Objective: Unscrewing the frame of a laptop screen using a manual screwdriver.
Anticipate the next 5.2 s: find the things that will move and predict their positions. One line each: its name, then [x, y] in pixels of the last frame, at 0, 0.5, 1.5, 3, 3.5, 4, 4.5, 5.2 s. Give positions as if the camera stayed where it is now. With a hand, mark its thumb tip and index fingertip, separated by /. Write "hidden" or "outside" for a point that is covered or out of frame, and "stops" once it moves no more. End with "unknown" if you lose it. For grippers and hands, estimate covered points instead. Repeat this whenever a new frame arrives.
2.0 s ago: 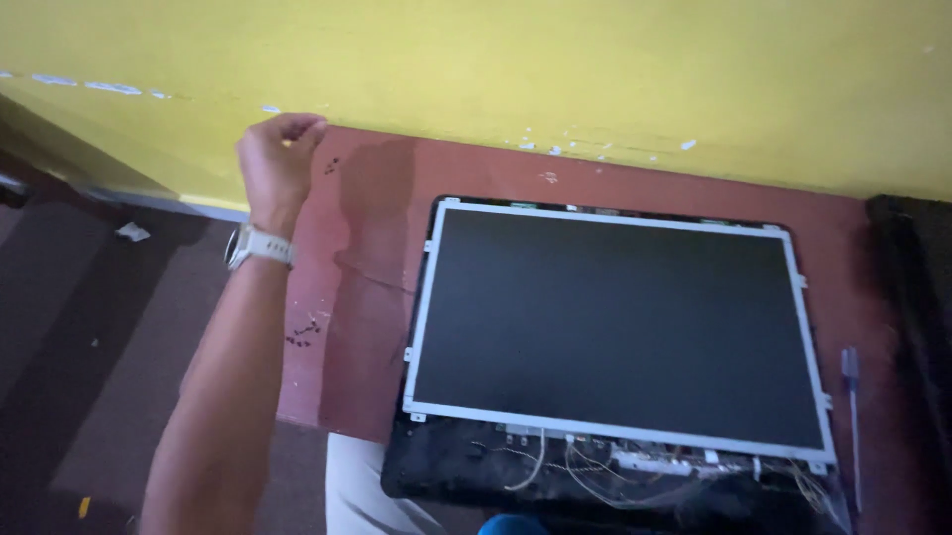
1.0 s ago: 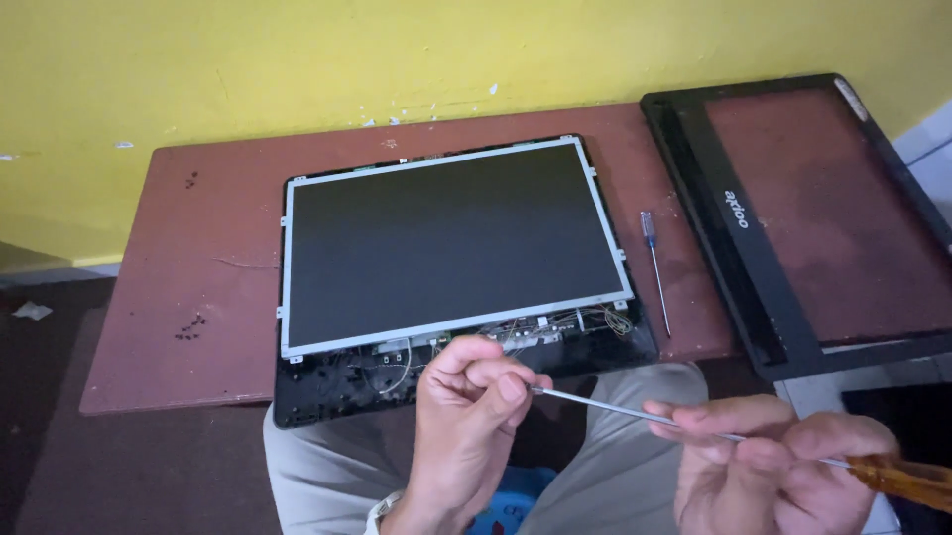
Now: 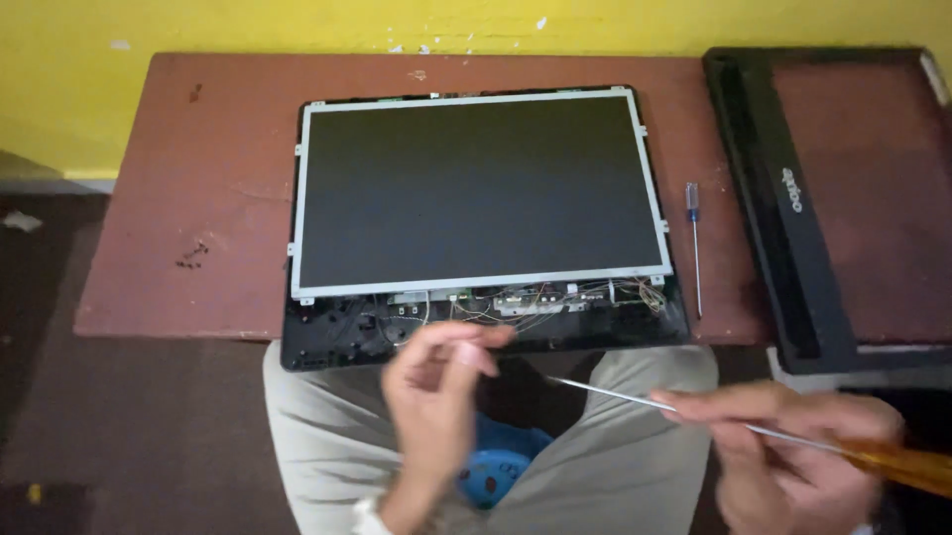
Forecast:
long screwdriver with orange handle: [803, 441] [337, 209] [254, 227] [246, 231] [255, 237] [259, 250] [247, 257] [287, 244]
left hand: [480, 346]/[482, 332] [322, 290]/[319, 270] [295, 291]/[292, 283] [299, 293]/[301, 285] [297, 301]/[290, 286] [300, 300]/[287, 288] [295, 301]/[286, 289] [178, 132]/[174, 125]
right hand: [705, 404]/[748, 414] [317, 269]/[310, 242] [253, 270]/[249, 253] [236, 278]/[233, 267] [244, 285]/[239, 276] [248, 286]/[251, 277] [238, 304]/[254, 301] [266, 281]/[283, 275]

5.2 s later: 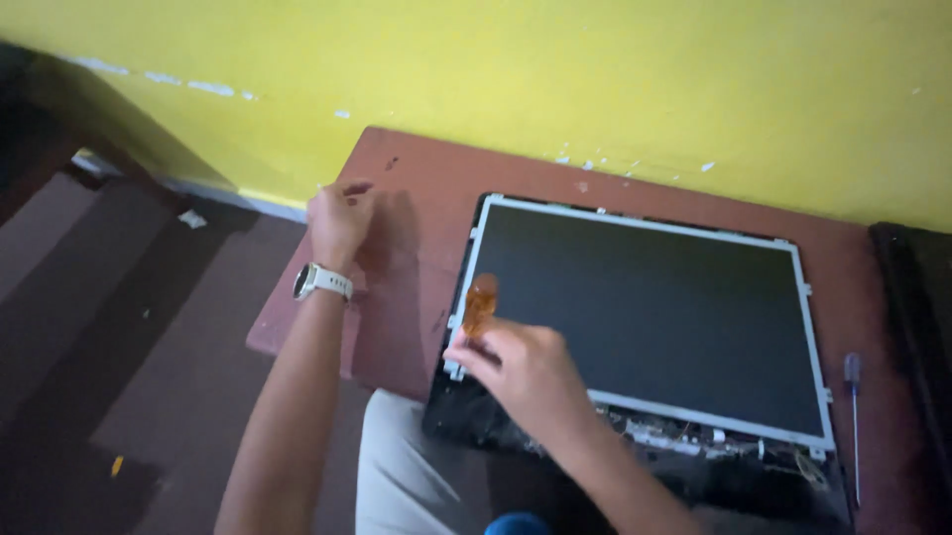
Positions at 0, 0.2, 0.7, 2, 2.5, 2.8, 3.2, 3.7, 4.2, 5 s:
long screwdriver with orange handle: [473, 327] [495, 344] [502, 359] outside outside outside outside [596, 303] [460, 258] [447, 263]
small black screw: hidden hidden [387, 168] [658, 510] [654, 525] [643, 515] [627, 501] hidden hidden hidden
left hand: [373, 196]/[371, 189] [367, 181]/[360, 173] [385, 172]/[381, 169] [661, 511]/[660, 492] [651, 530]/[651, 512] [657, 520]/[661, 504] outside/[667, 479] [461, 344]/[481, 327] [450, 325]/[448, 318] [452, 329]/[445, 320]
right hand: [448, 356]/[462, 353] [463, 365]/[470, 364] [467, 375]/[469, 365] outside outside outside outside [531, 353]/[538, 329] [441, 314]/[441, 292] [434, 319]/[437, 298]

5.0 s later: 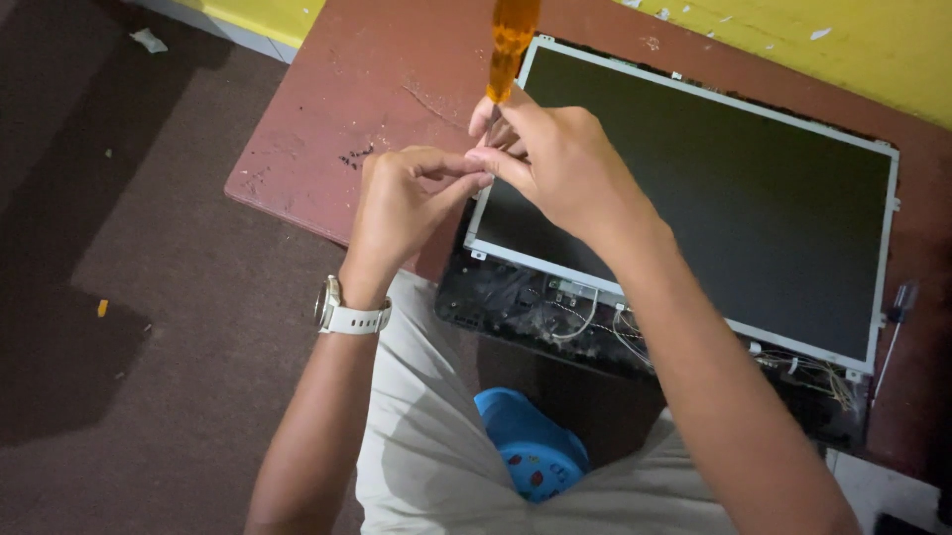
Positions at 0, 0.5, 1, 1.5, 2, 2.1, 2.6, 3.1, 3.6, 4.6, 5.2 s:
long screwdriver with orange handle: [500, 89] [512, 98] [499, 106] [502, 99] [512, 105] [509, 107] [499, 101] [477, 125] [742, 122] [881, 446] outside
left hand: [491, 182]/[482, 171] [496, 182]/[488, 164] [499, 175]/[490, 166] [498, 178]/[494, 162] [501, 182]/[497, 168] [500, 184]/[497, 170] [494, 186]/[495, 171] [485, 193]/[492, 187] [418, 63]/[414, 21] [528, 53]/[527, 56] outside/[810, 487]
right hand: [472, 165]/[480, 136] [467, 154]/[470, 151] [495, 164]/[460, 120] [463, 138]/[475, 129] [483, 153]/[478, 131] [473, 144]/[487, 140] [456, 143]/[481, 136] [458, 162]/[458, 153] [643, 149]/[656, 127] [863, 453]/[849, 424] outside

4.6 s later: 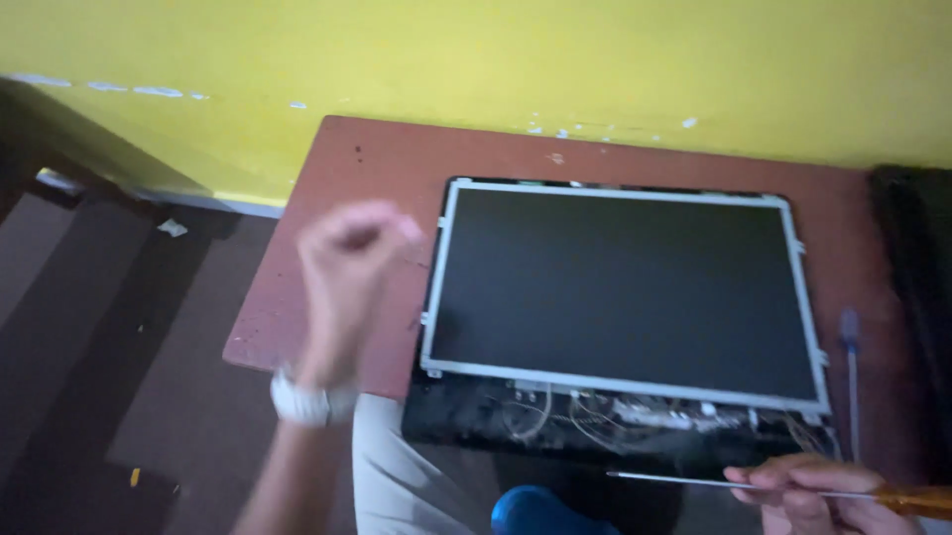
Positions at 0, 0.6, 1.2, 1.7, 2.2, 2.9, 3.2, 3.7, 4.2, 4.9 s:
long screwdriver with orange handle: [833, 495] outside outside outside outside outside outside [925, 170] [909, 179] [893, 190]
left hand: [415, 229]/[413, 234] outside outside outside/[729, 534] [839, 430]/[847, 413] [898, 358]/[898, 352] [886, 285]/[899, 284] [846, 230]/[838, 233] [838, 230]/[830, 232] [840, 233]/[825, 238]
right hand: [820, 505]/[800, 477] outside outside outside outside outside outside/[938, 245] [885, 193]/[882, 181] [876, 194]/[871, 183] [849, 197]/[865, 197]

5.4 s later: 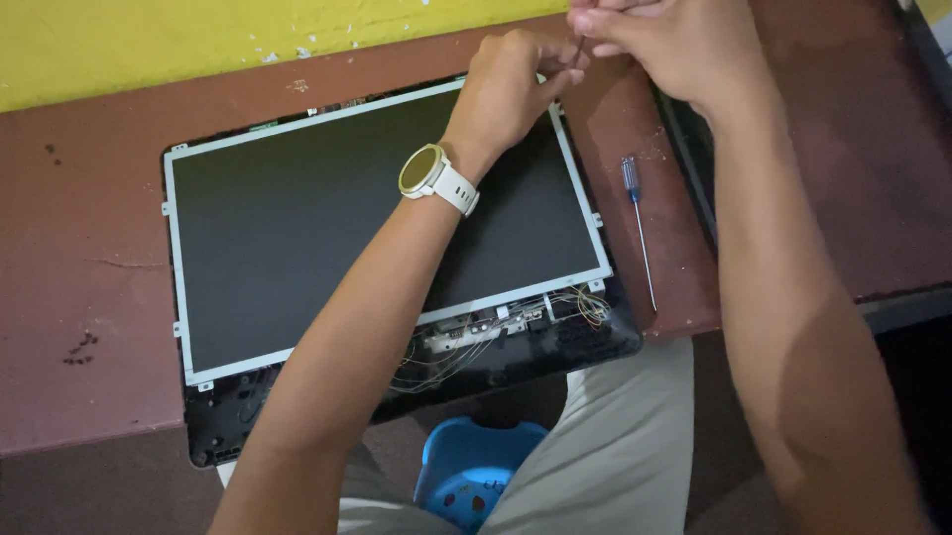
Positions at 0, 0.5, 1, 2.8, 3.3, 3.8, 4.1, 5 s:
long screwdriver with orange handle: [589, 21] [590, 23] [583, 28] hidden hidden [804, 423] [853, 480] outside
left hand: [576, 75]/[549, 92] [572, 85]/[575, 93] [575, 90]/[574, 94] [86, 193]/[72, 192] [89, 161]/[80, 166] [126, 146]/[117, 138] [563, 414]/[570, 414] [672, 412]/[760, 426]

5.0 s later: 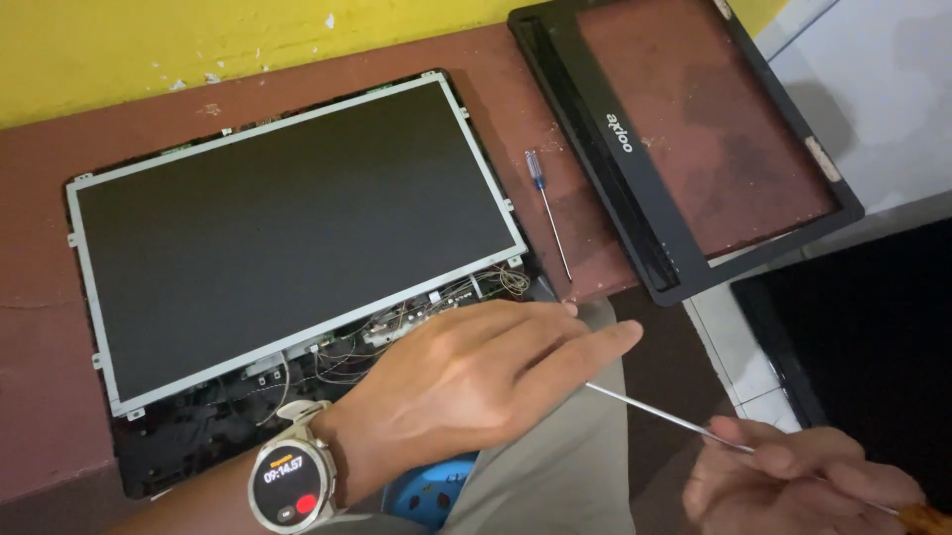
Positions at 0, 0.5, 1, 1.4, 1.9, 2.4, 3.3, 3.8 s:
long screwdriver with orange handle: [811, 477] [844, 480] [762, 383] [789, 387] [800, 405] [782, 440] [763, 421] [725, 384]
small black screw: hidden [614, 375] hidden hidden hidden [574, 389] hidden hidden
left hand: [564, 336]/[624, 326] [591, 372]/[619, 294] [631, 422]/[700, 444] [614, 463]/[656, 467] [555, 449]/[613, 466] [529, 377]/[491, 317] [529, 471]/[573, 466] [576, 482]/[571, 489]
right hand: outside/[847, 479] outside/[947, 512] [817, 383]/[858, 381] [813, 385]/[868, 386] [795, 405]/[827, 392] [824, 433]/[837, 435] [823, 416]/[849, 421] [717, 395]/[732, 372]

